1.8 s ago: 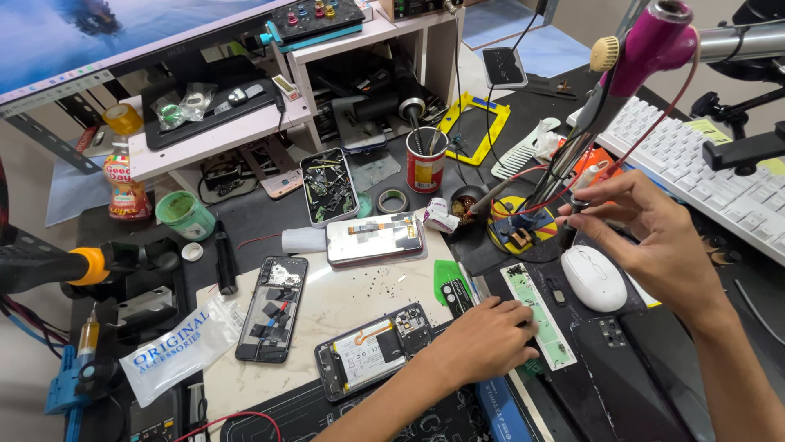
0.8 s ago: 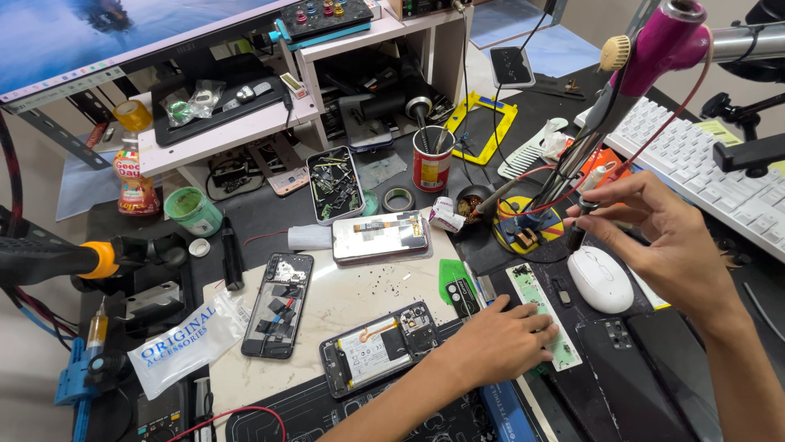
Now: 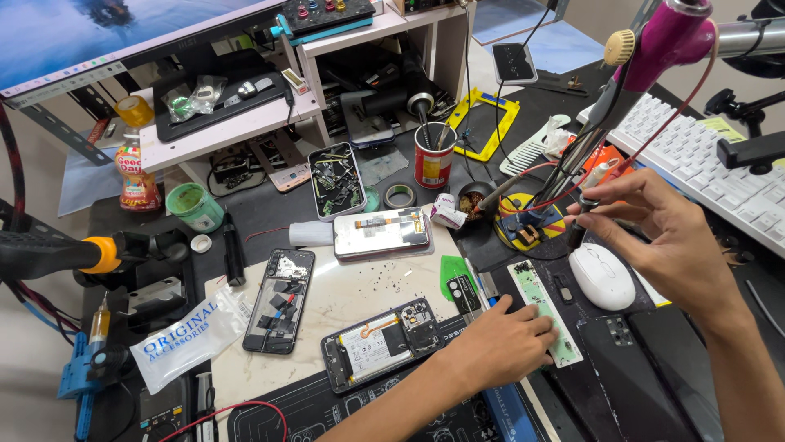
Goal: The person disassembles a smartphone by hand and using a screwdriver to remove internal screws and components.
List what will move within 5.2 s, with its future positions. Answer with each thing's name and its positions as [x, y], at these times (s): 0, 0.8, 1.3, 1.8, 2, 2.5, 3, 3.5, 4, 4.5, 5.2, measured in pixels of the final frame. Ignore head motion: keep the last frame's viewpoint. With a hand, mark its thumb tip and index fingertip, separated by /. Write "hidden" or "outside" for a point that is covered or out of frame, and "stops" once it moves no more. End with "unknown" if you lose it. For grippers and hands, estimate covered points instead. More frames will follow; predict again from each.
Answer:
black precision screwdriver: [578, 232] [574, 233] [576, 234] [552, 246] [516, 265] [397, 316] [311, 356] [303, 359] [293, 364] [296, 374] [298, 377]
left hand: [548, 366]/[549, 335] [552, 368]/[547, 337] [550, 373]/[548, 334] [518, 342]/[528, 329] [492, 329]/[483, 322] [332, 355]/[342, 340] [286, 367]/[294, 344] [298, 377]/[303, 357] [319, 380]/[312, 364] stops
right hand: [589, 225]/[594, 199] [583, 226]/[589, 200] [585, 228]/[589, 201] [561, 238]/[563, 215] [524, 254]/[525, 229] [403, 308]/[404, 283] [323, 357]/[317, 339] [314, 370]/[308, 356] [297, 376]/[289, 364] [301, 382]/[296, 364] [299, 387]/[304, 367]

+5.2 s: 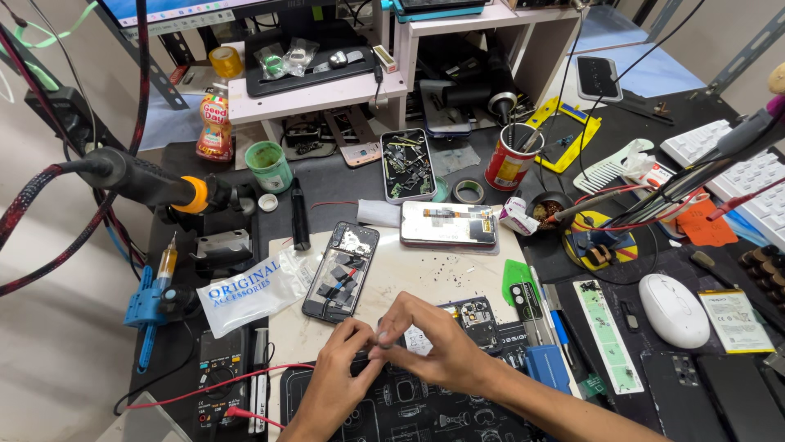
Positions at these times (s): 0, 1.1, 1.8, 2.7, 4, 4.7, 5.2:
black precision screwdriver: [377, 346] [378, 345] [374, 348] [374, 345] [383, 336] [435, 324] [571, 308]
left hand: [383, 358]/[378, 340] [384, 361]/[382, 333] [378, 362]/[374, 330] [384, 360]/[379, 336] [386, 354]/[374, 345] [417, 348]/[411, 341] [523, 334]/[513, 327]
right hand: [376, 356]/[385, 338] [386, 352]/[381, 334] [379, 361]/[380, 340] [380, 353]/[370, 334] [392, 339]/[386, 319] [444, 324]/[449, 301] [595, 307]/[609, 273]

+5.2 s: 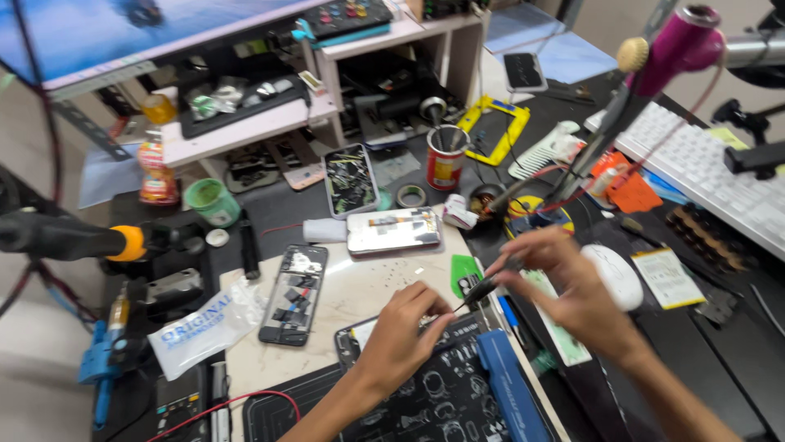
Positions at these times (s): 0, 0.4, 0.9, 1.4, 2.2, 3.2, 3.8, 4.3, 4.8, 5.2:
opened blue smartphone with exposed battery: [380, 339] [380, 339] [380, 339] [380, 339] [380, 339] [393, 333] [383, 305] [369, 297] [380, 299] [401, 289]
black precision screwdriver: [483, 289] [604, 224] [604, 221] [597, 224] [585, 228] [493, 261] [472, 272] [424, 305] [429, 330] hidden
left hand: [452, 321]/[444, 316] [555, 312]/[547, 304] [560, 321]/[557, 317] [555, 318]/[558, 310] [514, 342]/[537, 311] [402, 371]/[407, 298] [389, 347]/[382, 266] [376, 291]/[370, 251] [388, 300]/[377, 247] [379, 271]/[379, 239]
right hand: [504, 283]/[510, 250] [626, 215]/[648, 185] [623, 215]/[642, 181] [619, 218]/[636, 184] [605, 218]/[620, 186] [485, 241]/[489, 220] [462, 249]/[468, 239] [413, 316]/[421, 305] [424, 299]/[419, 276] [423, 301]/[413, 268]

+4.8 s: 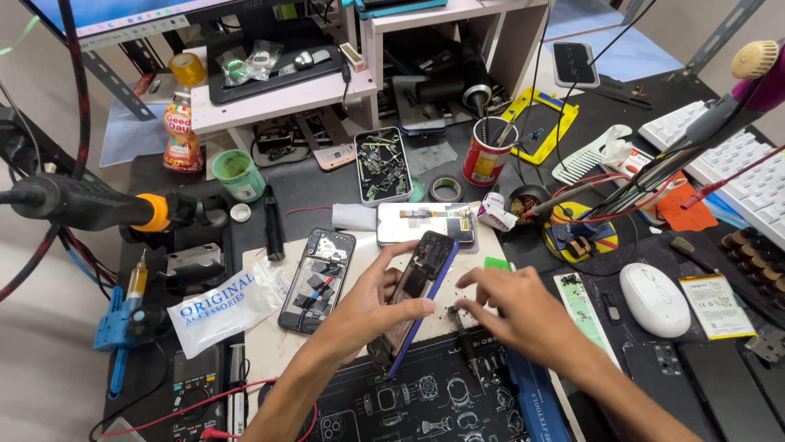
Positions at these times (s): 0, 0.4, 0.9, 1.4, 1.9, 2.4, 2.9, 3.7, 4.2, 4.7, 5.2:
opened blue smartphone with exposed battery: [413, 303] [438, 296] [447, 303] [414, 280] [390, 264] [448, 264] [476, 299] [491, 310] [516, 300] [524, 297] [529, 291]
black precision screwdriver: [466, 344] hidden hidden hidden [455, 357] [568, 312] [582, 305] [585, 300] [596, 294] [605, 287] [610, 283]
left hand: [430, 310]/[418, 249] [425, 278]/[423, 241] [425, 281]/[426, 248] [394, 264]/[394, 234] [364, 231]/[412, 230] [428, 238]/[476, 252] [492, 310]/[521, 310] [498, 331]/[515, 261] [485, 282]/[476, 241] [482, 277]/[483, 250] [476, 265]/[463, 236]
right hand: [464, 311]/[460, 285] [467, 314]/[454, 276] [480, 309]/[465, 273] [471, 319]/[458, 314] [466, 365]/[460, 343] [561, 326]/[558, 302] [534, 309]/[532, 307] [539, 297]/[531, 281] [553, 294]/[553, 295] [562, 287]/[563, 288] [567, 284]/[573, 285]

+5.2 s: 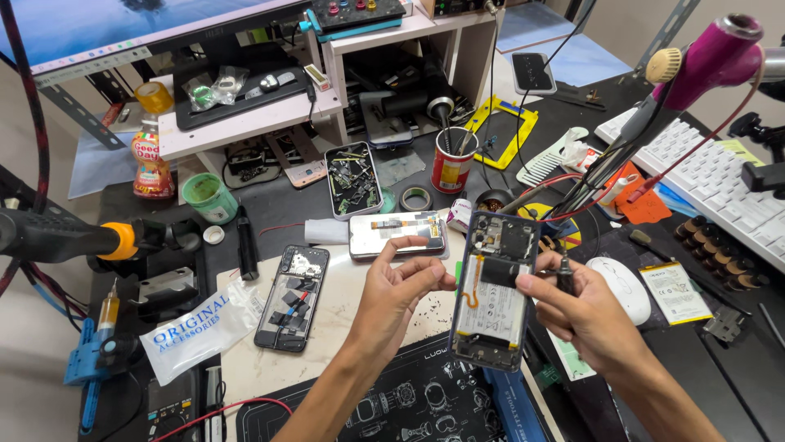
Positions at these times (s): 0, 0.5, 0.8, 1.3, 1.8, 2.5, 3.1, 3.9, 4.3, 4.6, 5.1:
opened blue smartphone with exposed battery: [495, 291] [506, 285] [497, 294] [496, 299] [493, 301] [425, 254] [432, 260] [433, 259] [432, 256] [433, 257] [454, 268]
black precision screwdriver: [565, 277] [576, 272] [567, 275] [564, 278] [563, 281] [519, 331] [510, 342] stops
left hand: [438, 269]/[427, 242] [441, 272]/[428, 242] [440, 275]/[424, 244] [425, 253]/[449, 259] [442, 260]/[470, 261] [400, 247]/[445, 257] [410, 254]/[453, 265] [410, 254]/[454, 265] [410, 252]/[454, 260] [411, 254]/[455, 263] [449, 276]/[461, 245]
right hand: [526, 281]/[533, 282] [537, 276]/[547, 276] [530, 281]/[535, 278] [528, 286]/[531, 281] [527, 287]/[528, 285] [502, 344]/[505, 310] [482, 351]/[488, 322] [487, 348]/[484, 322] [489, 345]/[485, 319] [482, 345]/[485, 323] [491, 330]/[509, 344]

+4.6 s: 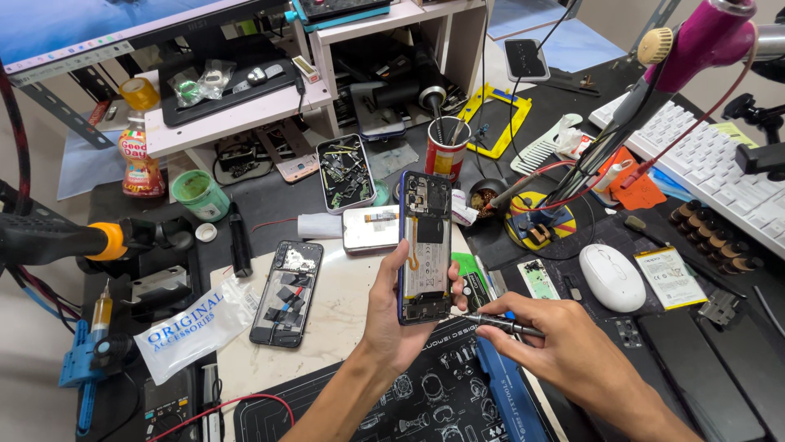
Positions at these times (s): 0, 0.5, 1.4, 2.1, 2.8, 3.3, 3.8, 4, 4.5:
opened blue smartphone with exposed battery: [424, 247] [446, 257] [451, 262] [452, 264] [455, 263] [454, 263] [451, 263] [445, 261] [433, 255]
black precision screwdriver: [505, 325] [508, 328] [500, 333] [502, 333] [503, 331] [509, 325] [513, 331] [509, 331] [568, 289]
left hand: [401, 244]/[446, 252] [441, 265]/[453, 234] [446, 273]/[455, 234] [447, 272]/[457, 236] [449, 275]/[461, 237] [450, 276]/[458, 236] [446, 272]/[455, 234] [435, 268]/[452, 240] [420, 258]/[456, 271]
right hand: [476, 333]/[479, 311] [485, 318]/[504, 332] [476, 341]/[495, 308] [486, 346]/[500, 312] [487, 349]/[502, 312] [490, 331]/[499, 317] [480, 338]/[493, 322] [486, 340]/[496, 317] [568, 321]/[581, 318]

